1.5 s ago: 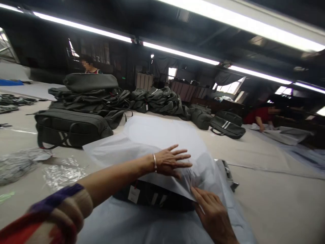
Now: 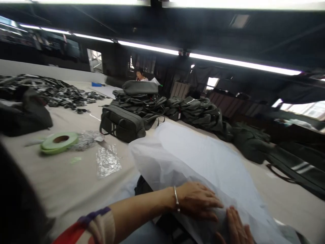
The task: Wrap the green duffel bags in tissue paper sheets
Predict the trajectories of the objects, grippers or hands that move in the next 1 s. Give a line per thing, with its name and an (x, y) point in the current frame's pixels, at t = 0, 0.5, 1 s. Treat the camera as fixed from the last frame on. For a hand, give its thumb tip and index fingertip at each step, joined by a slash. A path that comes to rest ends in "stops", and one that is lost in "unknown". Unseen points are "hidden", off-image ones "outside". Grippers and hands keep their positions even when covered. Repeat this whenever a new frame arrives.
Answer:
white tissue paper sheet: (185, 186) (185, 182) (188, 193)
left hand: (214, 217)/(219, 200) (153, 137)/(152, 137) unknown

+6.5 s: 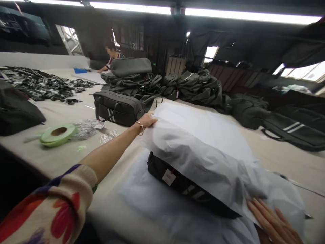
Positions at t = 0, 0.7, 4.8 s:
white tissue paper sheet: (208, 166) (191, 157) hidden
left hand: (159, 119)/(154, 114) (230, 194)/(258, 192) (136, 109)/(134, 111)

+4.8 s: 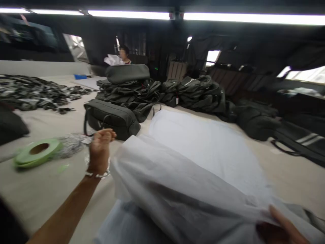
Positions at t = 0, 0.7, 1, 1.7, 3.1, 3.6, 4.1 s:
white tissue paper sheet: hidden (170, 180) (187, 190) (188, 191) (184, 173) (190, 178) (196, 197)
left hand: (112, 134)/(113, 133) (245, 203)/(236, 199) (249, 197)/(233, 194) (260, 196)/(248, 196) (248, 220)/(251, 219) (250, 214)/(249, 214) (268, 207)/(257, 207)

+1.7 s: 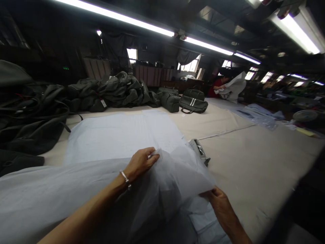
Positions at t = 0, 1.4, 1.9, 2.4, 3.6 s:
white tissue paper sheet: (107, 197) (99, 182) (107, 182) (110, 197) (127, 194)
left hand: (158, 154)/(152, 160) (159, 176)/(157, 175) (158, 171)/(156, 172) (162, 159)/(158, 163) (162, 156)/(158, 156)

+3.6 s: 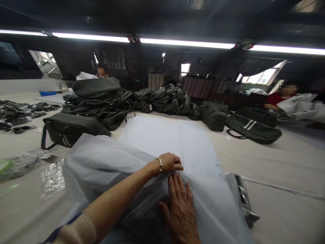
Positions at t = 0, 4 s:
white tissue paper sheet: (142, 183) (155, 160)
right hand: (160, 200)/(170, 178) (164, 175)/(163, 178)

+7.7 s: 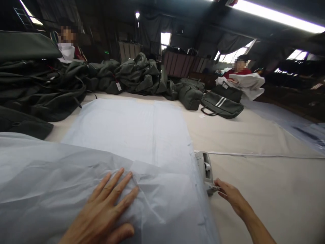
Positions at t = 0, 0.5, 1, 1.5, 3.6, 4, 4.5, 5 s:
white tissue paper sheet: (96, 190) (90, 196) (106, 201) (80, 202) outside outside outside outside
left hand: (132, 224)/(139, 191) (132, 220)/(140, 190) (133, 231)/(139, 191) (137, 229)/(138, 190) outside outside outside outside
right hand: (218, 180)/(215, 183) (211, 178)/(212, 180) unknown

